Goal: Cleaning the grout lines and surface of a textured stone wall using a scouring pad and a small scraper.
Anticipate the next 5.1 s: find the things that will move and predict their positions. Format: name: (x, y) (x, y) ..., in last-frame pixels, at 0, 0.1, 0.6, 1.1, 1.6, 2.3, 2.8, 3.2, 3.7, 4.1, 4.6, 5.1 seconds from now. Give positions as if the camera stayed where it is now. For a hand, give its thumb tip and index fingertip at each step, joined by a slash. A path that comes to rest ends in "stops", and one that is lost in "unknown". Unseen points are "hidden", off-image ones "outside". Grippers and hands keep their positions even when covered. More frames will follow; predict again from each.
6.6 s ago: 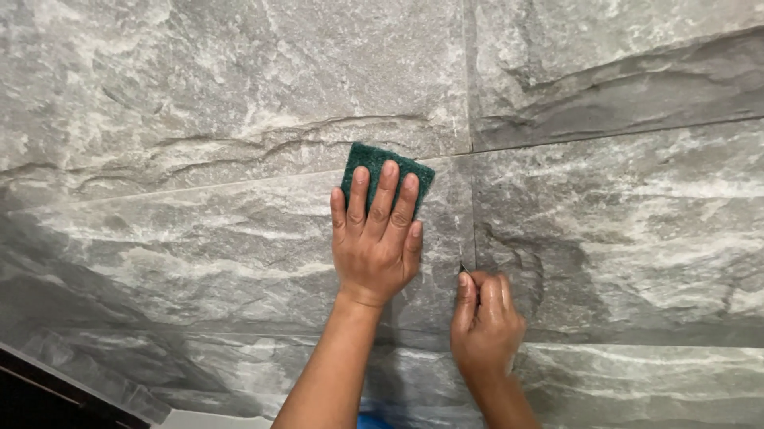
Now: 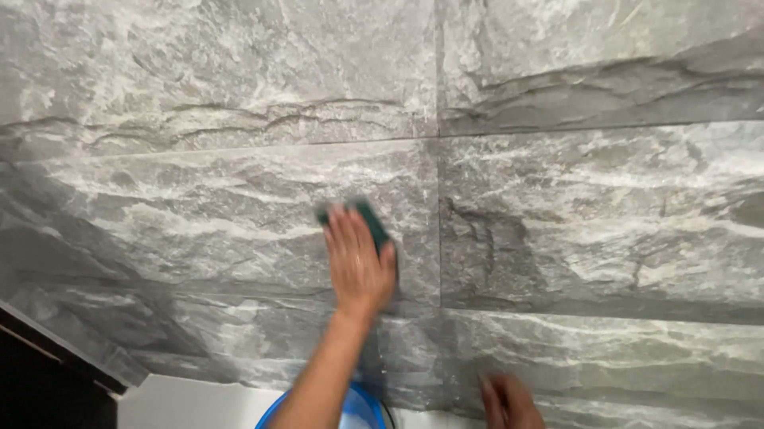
green scouring pad: (356, 228) (354, 172) (367, 252) (372, 255) (373, 257) (372, 259) (374, 258) (375, 259) (374, 260) (369, 261) stops
small metal scraper blade: hidden (456, 325) (428, 310) (431, 318) (434, 317) (433, 301) (434, 292) (433, 297) (428, 303) (427, 299) stops
left hand: (392, 247)/(356, 215) (386, 201)/(352, 162) (390, 276)/(378, 246) (394, 279)/(381, 247) (395, 282)/(381, 251) (395, 284)/(382, 253) (396, 284)/(382, 253) (397, 284)/(384, 254) (396, 285)/(382, 254) (394, 286)/(378, 254) stops

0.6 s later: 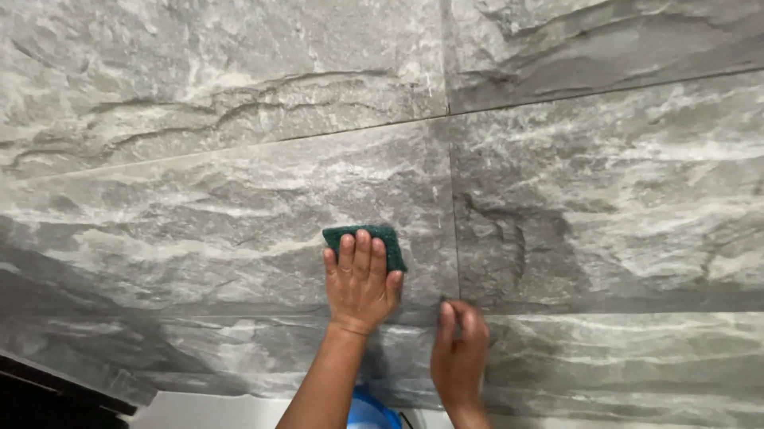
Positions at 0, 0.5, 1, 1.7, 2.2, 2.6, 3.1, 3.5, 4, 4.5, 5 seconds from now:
small metal scraper blade: (442, 305) (446, 313) (449, 310) (447, 296) (446, 286) (446, 292) (441, 299) (439, 296) (438, 289) (437, 289) (442, 281)
right hand: (445, 307)/(446, 309) (450, 311)/(450, 313) (453, 310)/(450, 315) (448, 295)/(447, 299) (448, 289)/(444, 295) (449, 293)/(444, 297) (447, 290)/(441, 297) (444, 291)/(441, 296) stops

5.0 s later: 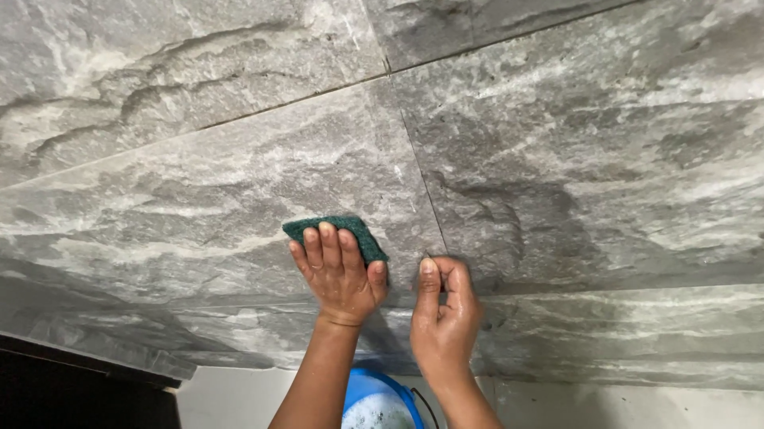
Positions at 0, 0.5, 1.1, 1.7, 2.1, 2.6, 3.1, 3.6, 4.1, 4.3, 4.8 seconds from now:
green scouring pad: (337, 240) (336, 239) (336, 243) (341, 244) (349, 233) (352, 231) (354, 224) (353, 215) stops
small metal scraper blade: (425, 261) (423, 263) (423, 273) (440, 248) (386, 186) (391, 198) (402, 186) (403, 196) (333, 125) (339, 128) (348, 136)
left hand: (376, 263)/(343, 233) (377, 262)/(342, 232) (377, 265)/(343, 236) (379, 265)/(347, 233) (386, 253)/(359, 218) (391, 248)/(361, 214) (391, 242)/(362, 208) (394, 235)/(364, 202) stops
right hand: (425, 266)/(421, 271) (426, 262)/(427, 266) (427, 266)/(428, 273) (442, 241)/(452, 237) (404, 206)/(392, 178) (407, 196)/(393, 171) (418, 190)/(399, 164) (409, 191)/(391, 169) (356, 131)/(337, 112) (358, 134)/(339, 113) (365, 142)/(346, 124)

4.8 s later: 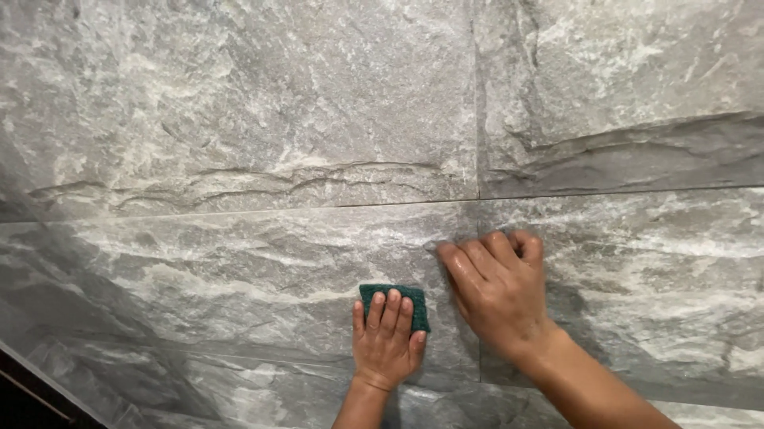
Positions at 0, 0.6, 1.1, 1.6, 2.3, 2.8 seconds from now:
green scouring pad: (394, 307) (392, 299) (462, 350) (473, 346) (449, 263) (453, 260)
small metal scraper blade: (437, 254) (537, 270) (572, 286) (572, 298) (523, 295) (527, 281)
left hand: (419, 331)/(406, 298) (418, 324)/(404, 289) (490, 377)/(480, 329) (497, 376)/(491, 329) (473, 288)/(474, 252) (477, 284)/(477, 247)
right hand: (445, 260)/(440, 247) (538, 279)/(545, 271) (578, 291)/(587, 286) (582, 308)/(589, 302) (529, 297)/(538, 295) (527, 287)/(537, 294)

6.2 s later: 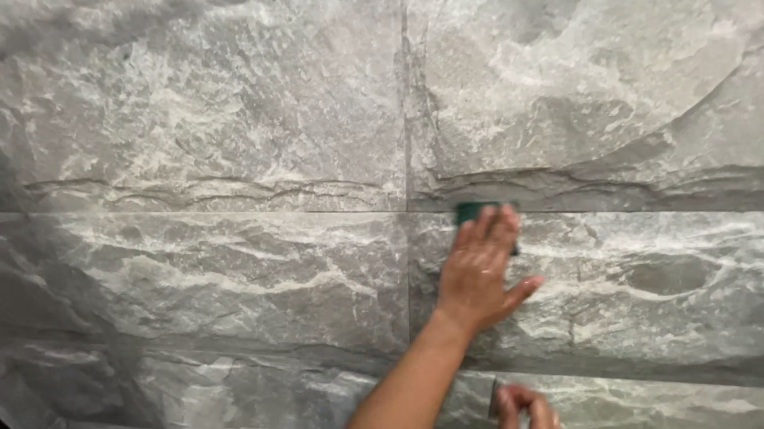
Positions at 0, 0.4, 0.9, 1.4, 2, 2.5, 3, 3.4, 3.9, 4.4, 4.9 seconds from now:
green scouring pad: (487, 229) (414, 227) (385, 221) (412, 237) (396, 239) stops
small metal scraper blade: (494, 398) (568, 359) (571, 371) (568, 375) (461, 204) (487, 189) (490, 191) (496, 191) (478, 202) (490, 195) (479, 199)
left hand: (531, 278)/(493, 211) (477, 258)/(436, 209) (460, 252)/(414, 201) (470, 265)/(427, 215) (435, 268)/(411, 227) (437, 269)/(415, 227) (440, 273)/(415, 231) (441, 272)/(415, 230) (439, 275)/(416, 233) stops
right hand: (514, 386)/(519, 389) (578, 354)/(584, 357) (583, 363)/(590, 367) (579, 363)/(581, 364) (472, 198)/(483, 197) (489, 190)/(497, 193) (488, 194)/(498, 197) (495, 195)/(502, 200) (483, 203)/(492, 207) stops

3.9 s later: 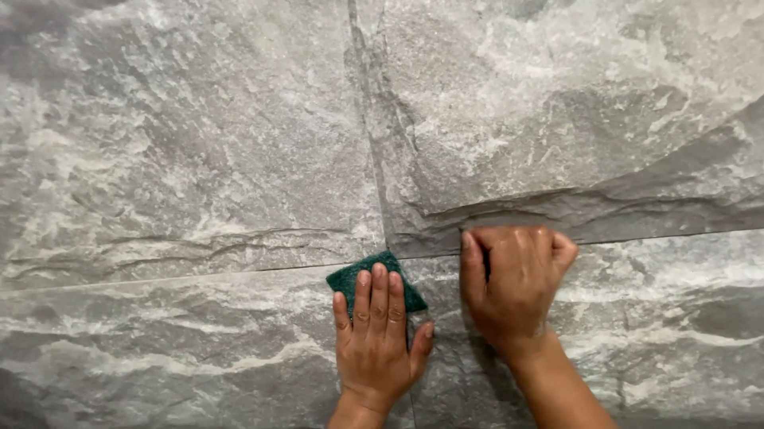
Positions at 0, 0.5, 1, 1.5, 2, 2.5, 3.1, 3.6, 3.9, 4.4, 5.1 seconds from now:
green scouring pad: (377, 287) (378, 289) (375, 290) (376, 291) (375, 292) (429, 272) (440, 265) (435, 271) (459, 260) (408, 293) (337, 302)
small metal scraper blade: (462, 234) (477, 224) (464, 230) (472, 223) (463, 229) (554, 235) (593, 237) (595, 242) (601, 237) (602, 240) (580, 253)
left hand: (427, 322)/(393, 275) (427, 322)/(392, 277) (426, 327)/(389, 280) (426, 328)/(390, 281) (426, 329)/(390, 282) (485, 317)/(449, 252) (511, 317)/(472, 249) (521, 308)/(468, 250) (509, 302)/(464, 246) (499, 337)/(446, 274) (390, 335)/(326, 277)
right hand: (469, 234)/(481, 237) (475, 228)/(485, 233) (474, 231)/(485, 235) (473, 226)/(484, 234) (470, 231)/(480, 234) (558, 237)/(565, 237) (596, 241)/(598, 241) (602, 245)/(602, 244) (606, 242)/(606, 244) (606, 243)/(604, 254) (590, 261)/(590, 262)

